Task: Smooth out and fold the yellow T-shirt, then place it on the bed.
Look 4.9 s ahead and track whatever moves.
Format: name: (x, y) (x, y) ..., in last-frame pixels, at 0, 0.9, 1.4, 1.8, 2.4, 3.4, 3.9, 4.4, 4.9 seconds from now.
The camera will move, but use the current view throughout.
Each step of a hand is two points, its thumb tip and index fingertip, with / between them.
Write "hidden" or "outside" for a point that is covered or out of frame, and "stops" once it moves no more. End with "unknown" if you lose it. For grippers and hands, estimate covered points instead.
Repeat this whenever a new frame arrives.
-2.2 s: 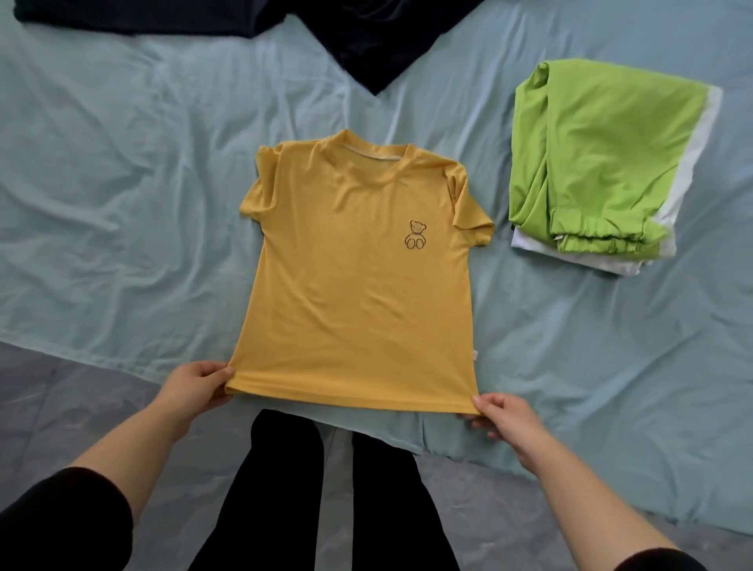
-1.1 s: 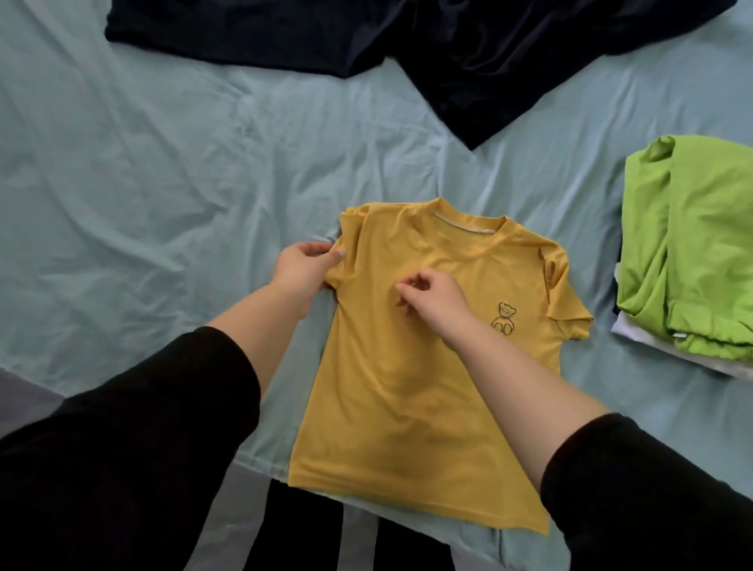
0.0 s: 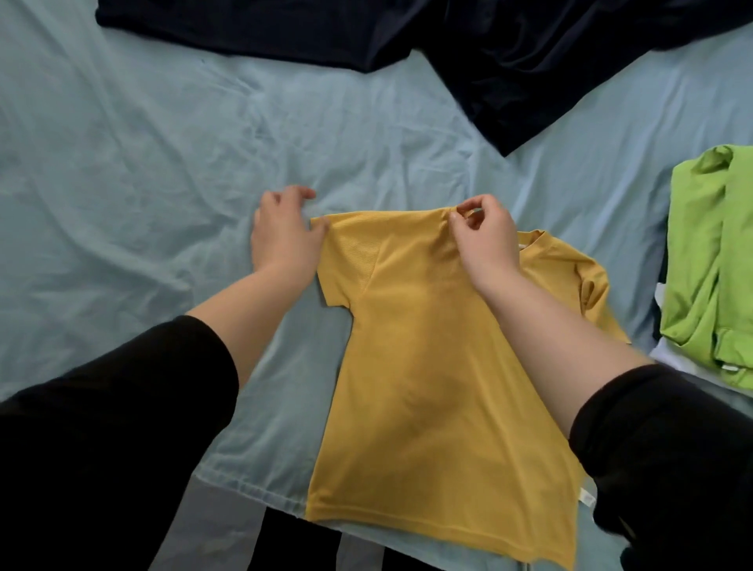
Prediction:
yellow T-shirt: (453, 371) (440, 376) (472, 373) (481, 370) (483, 374) (463, 364) (474, 358) (477, 320) (476, 305)
left hand: (324, 217)/(312, 196) (533, 340)/(548, 277) (612, 296)/(637, 261) (646, 285)/(647, 283) (644, 286)/(644, 265) (417, 538)/(421, 504) (390, 458)/(392, 455) (414, 256)/(419, 258) (449, 248)/(423, 211)
right hand: (455, 211)/(458, 212) (600, 340)/(618, 312) (641, 354)/(644, 334) (615, 338)/(616, 355) (619, 345)/(618, 358) (490, 564)/(496, 528) (543, 497)/(537, 504) (577, 301)/(574, 299) (577, 274)/(585, 252)

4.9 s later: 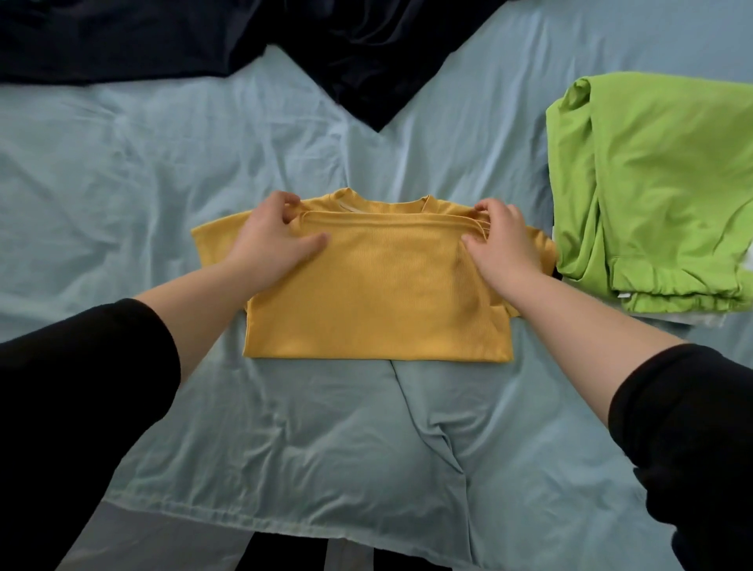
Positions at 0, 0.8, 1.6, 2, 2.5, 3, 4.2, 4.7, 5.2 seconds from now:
yellow T-shirt: (379, 283) (377, 273) (378, 358) (374, 359) (394, 313) (420, 385) (376, 347) (376, 347) (369, 334)
left hand: (326, 231)/(300, 200) (377, 371)/(383, 296) (317, 418)/(373, 396) (476, 421)/(485, 367) (537, 342)/(551, 320) (534, 339)/(553, 344) (389, 354)/(401, 341) (219, 328)/(200, 326) (215, 327)/(207, 330)
right hand: (468, 232)/(474, 210) (389, 353)/(396, 292) (459, 445)/(430, 403) (525, 398)/(541, 397) (517, 382)/(522, 407) (505, 392)/(517, 404) (446, 387)/(437, 372) (268, 322)/(262, 305) (268, 297)/(266, 285)

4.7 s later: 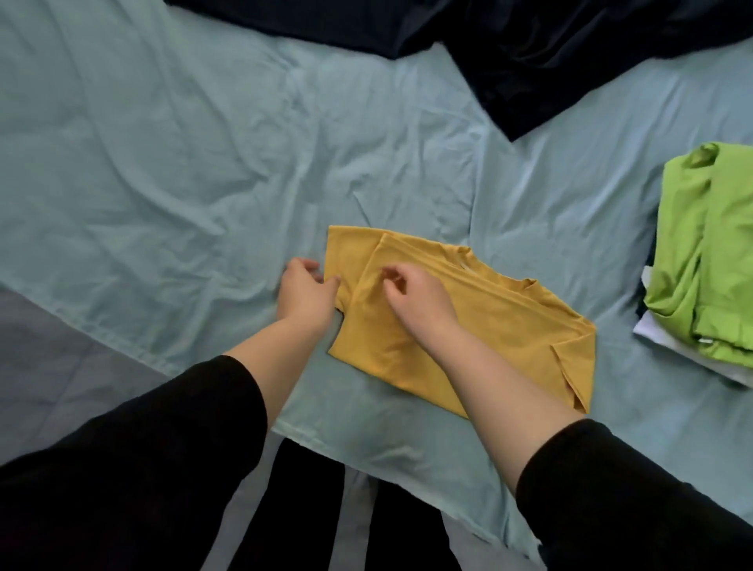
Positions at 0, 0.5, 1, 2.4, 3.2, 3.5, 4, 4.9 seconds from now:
yellow T-shirt: (465, 320) (463, 314) (463, 308) (450, 340) (517, 347) (519, 354) (526, 364) (518, 362)
left hand: (337, 273)/(317, 267) (336, 270)/(329, 271) (357, 265)/(341, 277) (366, 304)/(356, 303) (574, 400)/(570, 389) (586, 423)/(577, 408) (535, 341)/(553, 303) (484, 317)/(478, 324)
right hand: (387, 278)/(381, 263) (395, 256)/(390, 247) (388, 252)/(374, 256) (397, 257)/(395, 265) (576, 336)/(570, 340) (579, 351)/(579, 354) (550, 353)/(568, 317) (566, 351)/(566, 359)

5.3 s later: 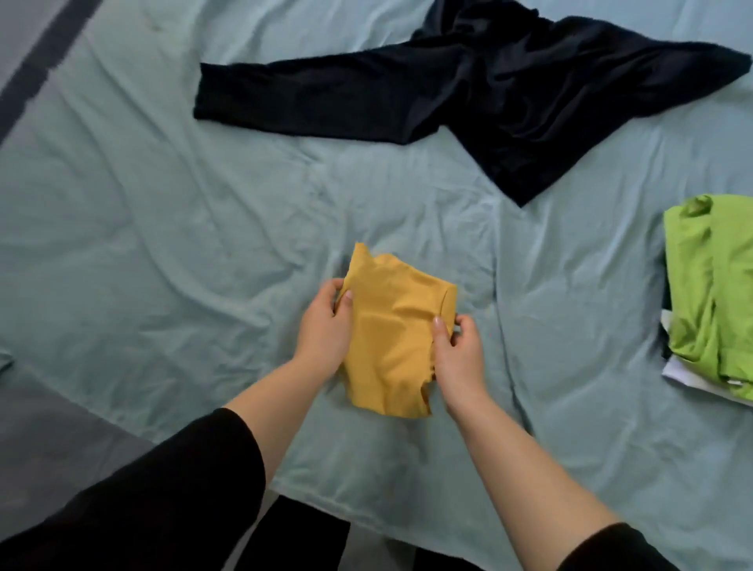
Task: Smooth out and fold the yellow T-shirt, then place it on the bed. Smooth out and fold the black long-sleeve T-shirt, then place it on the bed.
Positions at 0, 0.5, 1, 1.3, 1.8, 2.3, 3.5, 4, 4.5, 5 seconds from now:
yellow T-shirt: (397, 332) (275, 215) (279, 222) (267, 220) stops
black long-sleeve T-shirt: (512, 94) (512, 94) (512, 94) (512, 94) (517, 89) (513, 165) (466, 369) (474, 393) (504, 406) (524, 410)
left hand: (349, 291)/(355, 287) (224, 176)/(230, 173) (243, 249)/(228, 207) (439, 257)/(397, 199) (491, 214)/(400, 200) (484, 246)/(408, 200) (423, 444)/(436, 434) (423, 464)/(426, 458) outside/(692, 570) (456, 442)/(457, 381)
right hand: (436, 318)/(439, 321) (319, 196)/(325, 202) (325, 277)/(349, 252) (478, 264)/(474, 259) (517, 166)/(511, 142) (494, 239)/(518, 263) (508, 417)/(518, 406) (592, 481)/(579, 477) (611, 469)/(602, 468) (735, 501)/(711, 485)

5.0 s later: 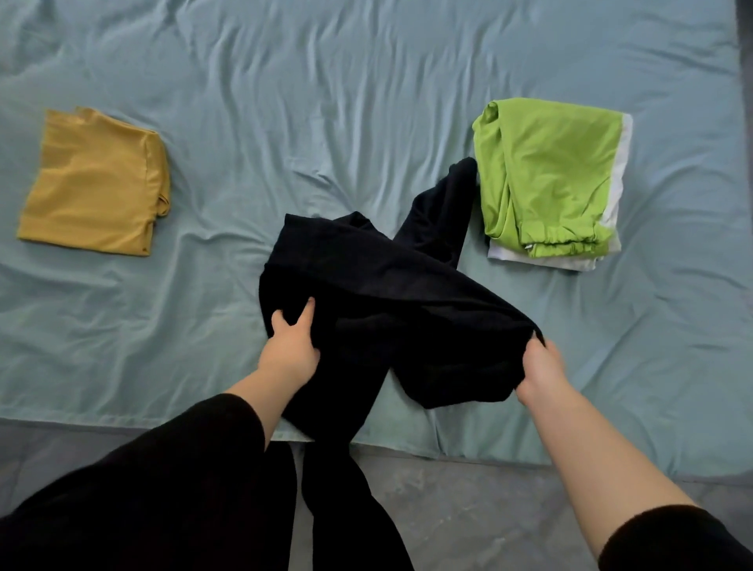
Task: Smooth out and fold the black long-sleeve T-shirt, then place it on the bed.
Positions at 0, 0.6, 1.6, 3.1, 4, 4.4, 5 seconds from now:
black long-sleeve T-shirt: (382, 312) (300, 297) (268, 315) (315, 236) (316, 171) (317, 193) (317, 193)
left hand: (315, 346)/(309, 295) (175, 336)/(181, 346) (232, 263)/(245, 280) (237, 72)/(240, 87) (251, 50)/outside (298, 179)/(278, 129) (239, 225)/(225, 187)
right hand: (523, 330)/(515, 326) (342, 279)/(342, 279) (335, 270)/(346, 227) (459, 121)/(456, 127) (409, 74)/(436, 21) (312, 172)/(332, 140) (288, 215)/(313, 188)

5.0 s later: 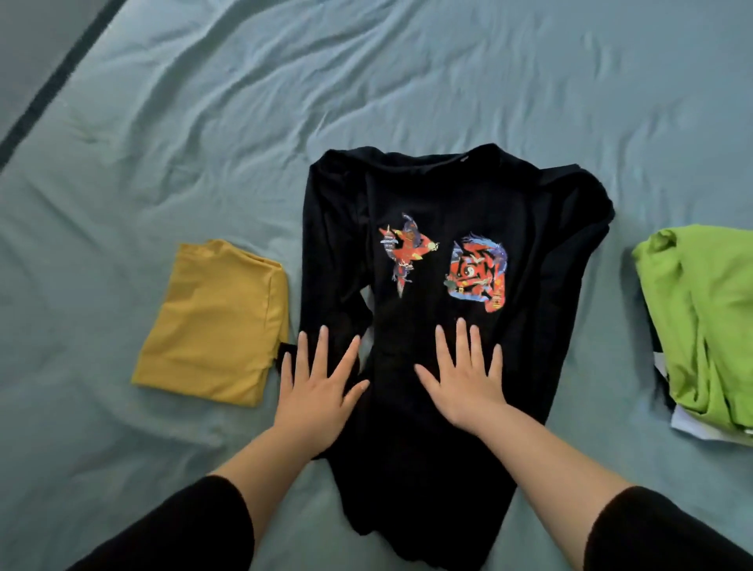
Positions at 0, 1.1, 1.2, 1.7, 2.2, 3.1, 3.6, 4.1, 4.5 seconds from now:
black long-sleeve T-shirt: (447, 330) (447, 330) (447, 330) (434, 340) (424, 344) (425, 356) (435, 353) (428, 363) (426, 369)
left hand: (364, 379)/(351, 333) (276, 395)/(279, 348) (320, 405)/(318, 367) (279, 467)/(277, 468) (276, 480)/(265, 484) (251, 508)/(250, 511) (255, 530)/(252, 529) (298, 543)/(312, 535) (303, 562)/(289, 561)
right hand: (418, 364)/(443, 326) (420, 448)/(428, 416) (462, 478)/(490, 450) (516, 529)/(521, 546) (481, 490)/(495, 480) outside/(537, 542) outside/(598, 550) outside outside

